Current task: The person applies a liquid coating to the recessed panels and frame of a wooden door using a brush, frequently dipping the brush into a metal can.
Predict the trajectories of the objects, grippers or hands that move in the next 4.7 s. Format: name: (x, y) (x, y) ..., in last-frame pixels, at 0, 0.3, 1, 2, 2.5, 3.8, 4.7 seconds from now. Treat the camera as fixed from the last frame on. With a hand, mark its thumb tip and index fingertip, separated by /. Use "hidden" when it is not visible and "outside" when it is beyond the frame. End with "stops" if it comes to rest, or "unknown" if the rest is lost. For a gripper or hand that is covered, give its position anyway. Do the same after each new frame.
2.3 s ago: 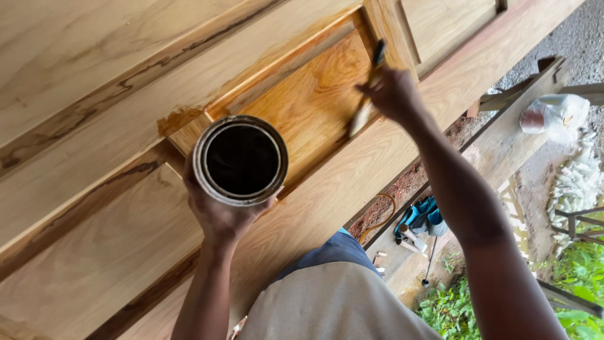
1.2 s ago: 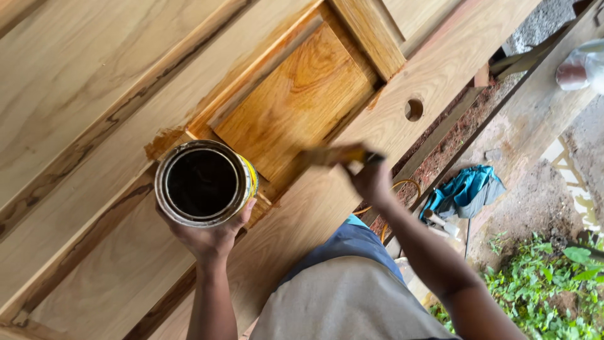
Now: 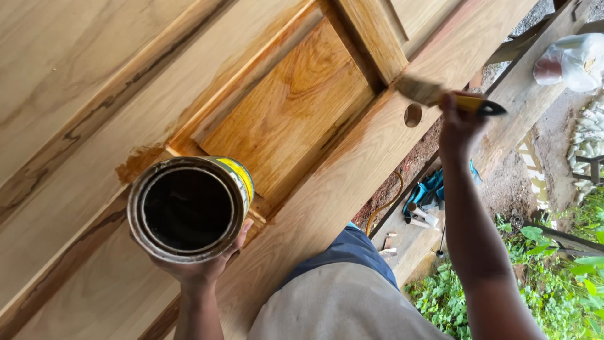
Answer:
open metal can with yellow-green label: (191, 208) (189, 214) (180, 225) (171, 253) (260, 253) (355, 228) (240, 320)
paintbrush with yellow and black handle: (447, 98) (467, 72) (291, 162) (308, 235) (415, 167) (473, 221) (271, 93)
left hand: (171, 233)/(188, 193) (160, 237)/(183, 196) (171, 254)/(193, 218) (153, 274)/(199, 225) (231, 278)/(237, 239) (364, 247)/(325, 219) (281, 310)/outside
right hand: (440, 100)/(447, 101) (458, 70)/(470, 67) (297, 165)/(291, 160) (306, 236)/(308, 238) (397, 179)/(405, 171) (469, 218)/(470, 208) (273, 99)/(265, 90)

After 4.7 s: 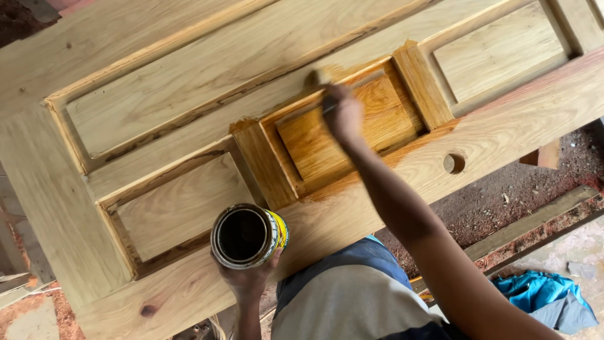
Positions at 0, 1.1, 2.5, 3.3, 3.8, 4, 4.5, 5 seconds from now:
open metal can with yellow-green label: (248, 236) (233, 236) (230, 238) (259, 220) (286, 204) (314, 190) (344, 174) (370, 161)
paintbrush with yellow and black handle: (324, 93) (303, 80) (229, 132) (280, 97) (333, 70) (402, 67) (375, 147) (456, 127)
left hand: (279, 250)/(221, 237) (266, 252)/(200, 250) (264, 250)/(196, 244) (289, 239)/(230, 215) (311, 229)/(258, 197) (331, 216)/(284, 176) (357, 206)/(316, 158) (383, 189)/(341, 147)
right hand: (324, 98)/(320, 89) (297, 87)/(290, 80) (241, 125)/(231, 121) (295, 100)/(287, 89) (337, 78)/(334, 76) (397, 64)/(399, 68) (367, 159)/(364, 142) (450, 128)/(451, 120)

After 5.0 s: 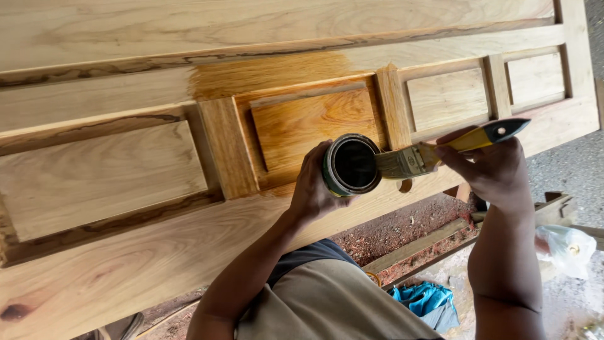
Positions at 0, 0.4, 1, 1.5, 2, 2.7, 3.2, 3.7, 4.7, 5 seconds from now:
open metal can with yellow-green label: (352, 166) (375, 171) (309, 208) (298, 210) (304, 205) (304, 201) (312, 202) (368, 177) (408, 158) (375, 166)
paintbrush with yellow and black handle: (445, 150) (451, 80) (417, 49) (396, 47) (365, 51) (376, 64) (412, 59) (450, 97) (498, 133) (462, 65)
left hand: (356, 195)/(328, 145) (382, 193)/(353, 153) (335, 225)/(284, 203) (326, 229)/(272, 211) (331, 223)/(278, 200) (331, 223)/(279, 196) (337, 221)/(288, 194) (379, 201)/(350, 165) (415, 186)/(389, 140) (395, 190)/(362, 157)
right hand: (440, 150)/(442, 143) (447, 80)/(455, 73) (411, 46)/(414, 53) (393, 42)/(396, 44) (363, 48)/(368, 61) (374, 63)/(377, 78) (405, 55)/(402, 61) (438, 101)/(441, 90) (500, 128)/(499, 125) (464, 64)/(465, 60)

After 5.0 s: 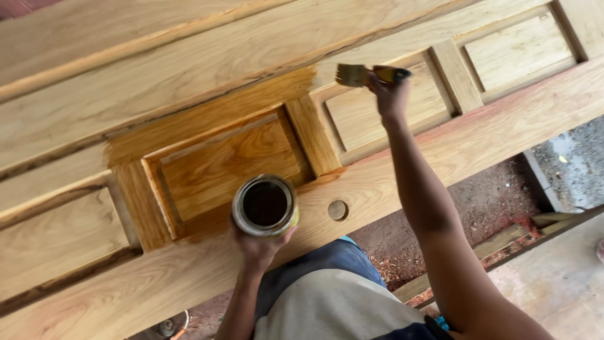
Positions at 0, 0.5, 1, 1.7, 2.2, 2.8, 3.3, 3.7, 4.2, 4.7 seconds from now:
open metal can with yellow-green label: (265, 206) (244, 235) (246, 230) (243, 230) (257, 219) (316, 185) (336, 178) (332, 183) (308, 180) (310, 190)
paintbrush with yellow and black handle: (372, 76) (368, 71) (329, 78) (370, 51) (334, 73) (362, 77) (365, 140) (400, 152) (413, 56) (407, 51)
left hand: (295, 228)/(246, 200) (275, 246)/(217, 232) (278, 245)/(220, 233) (275, 243)/(214, 229) (288, 234)/(232, 217) (342, 206)/(288, 180) (353, 207)/(307, 165) (348, 212)/(304, 169) (336, 202)/(290, 175) (338, 204)/(284, 186)
right hand: (372, 75)/(376, 70) (363, 78)/(360, 71) (329, 82)/(325, 78) (358, 52)/(358, 47) (342, 71)/(339, 64) (356, 74)/(353, 72) (357, 147)/(356, 138) (393, 148)/(396, 146) (412, 55)/(416, 50) (405, 56)/(402, 50)

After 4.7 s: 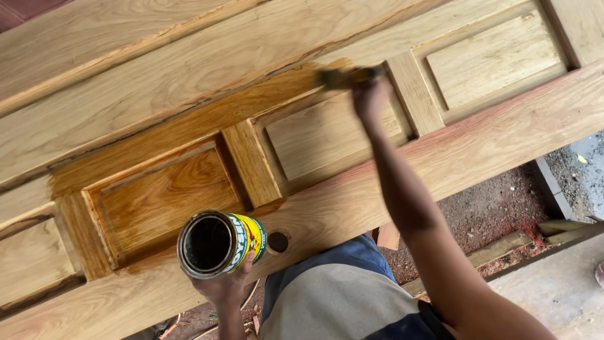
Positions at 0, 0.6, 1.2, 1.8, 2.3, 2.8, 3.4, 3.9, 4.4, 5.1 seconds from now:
open metal can with yellow-green label: (220, 244) (224, 246) (234, 240) (244, 234) (255, 236) (276, 227) (335, 191) (322, 199) (296, 200) (212, 270)
paintbrush with yellow and black handle: (349, 76) (335, 68) (342, 82) (379, 70) (426, 34) (380, 40) (343, 174) (365, 190) (405, 145) (282, 123)
left hand: (250, 257)/(191, 240) (249, 258)/(206, 246) (264, 256)/(203, 238) (273, 247)/(216, 224) (287, 245)/(228, 229) (308, 243)/(250, 224) (348, 223)/(307, 176) (337, 231)/(295, 183) (317, 225)/(278, 184) (238, 271)/(182, 271)
right hand: (347, 82)/(345, 76) (338, 75)/(332, 65) (347, 87)/(339, 82) (385, 54)/(387, 60) (417, 27)/(414, 27) (381, 38)/(376, 34) (337, 188)/(333, 179) (356, 188)/(359, 185) (401, 138)/(400, 137) (281, 120)/(281, 116)

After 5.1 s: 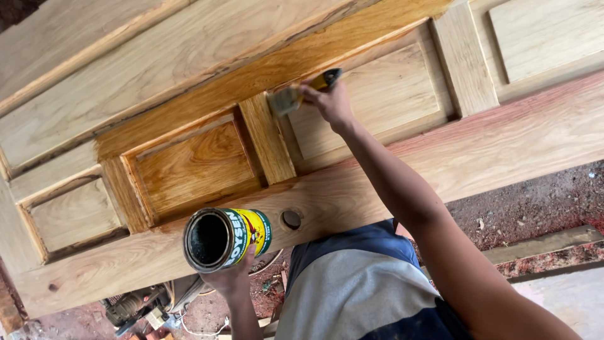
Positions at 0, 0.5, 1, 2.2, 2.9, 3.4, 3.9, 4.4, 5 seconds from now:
open metal can with yellow-green label: (226, 239) (233, 239) (233, 236) (233, 229) (249, 217) (266, 203) (253, 203) (206, 217) (185, 238)
paintbrush with yellow and black handle: (304, 92) (303, 97) (313, 114) (289, 123) (295, 123) (254, 190) (243, 207) (263, 153) (281, 177)
left hand: (250, 243)/(199, 237) (248, 236)/(253, 252) (259, 243)/(209, 243) (265, 241)/(204, 236) (275, 232)/(220, 215) (291, 226)/(235, 197) (280, 224)/(222, 197) (229, 228)/(180, 216) (211, 241)/(162, 242)
right hand: (303, 87)/(303, 83) (297, 91)/(299, 89) (310, 114)/(312, 114) (285, 137)/(291, 130) (293, 132)/(290, 120) (253, 195)/(245, 187) (245, 209)/(238, 206) (264, 161)/(260, 156) (283, 177)/(278, 169)

